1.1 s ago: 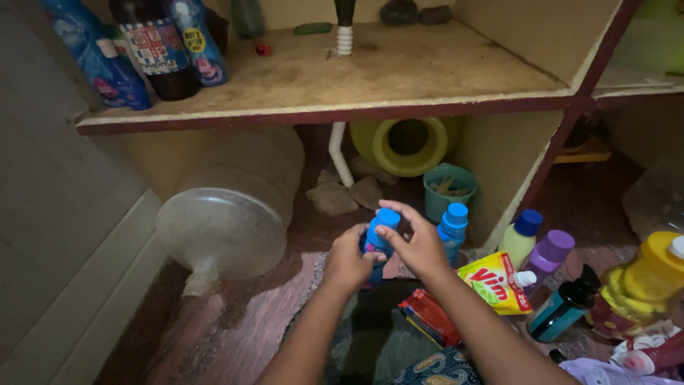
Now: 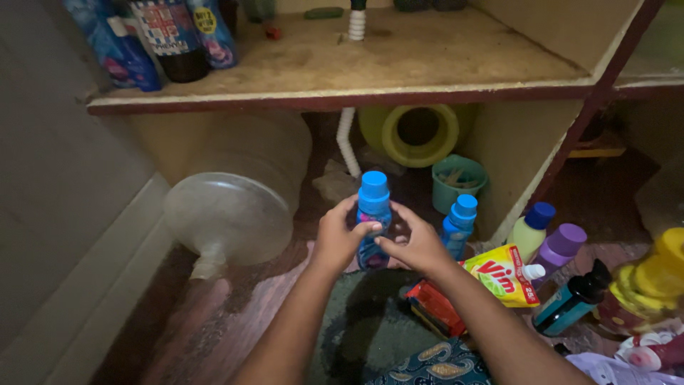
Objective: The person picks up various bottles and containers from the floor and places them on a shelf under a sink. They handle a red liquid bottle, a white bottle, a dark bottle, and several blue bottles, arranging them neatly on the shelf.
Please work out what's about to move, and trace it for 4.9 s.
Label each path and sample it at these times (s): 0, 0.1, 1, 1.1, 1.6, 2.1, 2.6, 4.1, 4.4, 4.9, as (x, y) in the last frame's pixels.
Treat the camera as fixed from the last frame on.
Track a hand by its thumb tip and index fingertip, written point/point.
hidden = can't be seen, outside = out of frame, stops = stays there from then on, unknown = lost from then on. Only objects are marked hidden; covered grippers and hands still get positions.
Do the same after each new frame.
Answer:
blue fabric softener bottle: (373, 221) (373, 223) (368, 188) (368, 183) (355, 154) (334, 113) (300, 40) (259, 10) (254, 8) (241, 5)
left hand: (378, 227)/(366, 197) (378, 229)/(368, 197) (368, 197)/(362, 168) (366, 193)/(358, 163) (346, 165)/(335, 128) (327, 121)/(318, 89) (292, 43)/(274, 11) (246, 21)/outside (242, 20)/outside (230, 23)/outside
right hand: (380, 243)/(388, 205) (379, 242)/(386, 206) (376, 208)/(382, 170) (375, 204)/(383, 164) (363, 174)/(370, 132) (346, 135)/(352, 92) (312, 63)/(316, 7) (272, 29)/outside (267, 24)/outside (250, 20)/outside

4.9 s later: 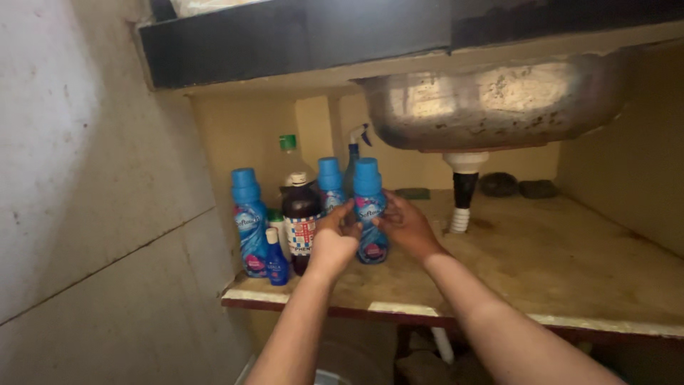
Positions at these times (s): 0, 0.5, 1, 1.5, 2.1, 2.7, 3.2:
left hand: (359, 227)/(351, 202) (360, 233)/(356, 209) (366, 239)/(362, 212) (404, 264)/(394, 240) (485, 357)/(485, 323) outside outside
right hand: (375, 221)/(382, 190) (374, 219)/(380, 189) (385, 236)/(391, 203) (438, 263)/(439, 229) (562, 365)/(550, 328) outside outside

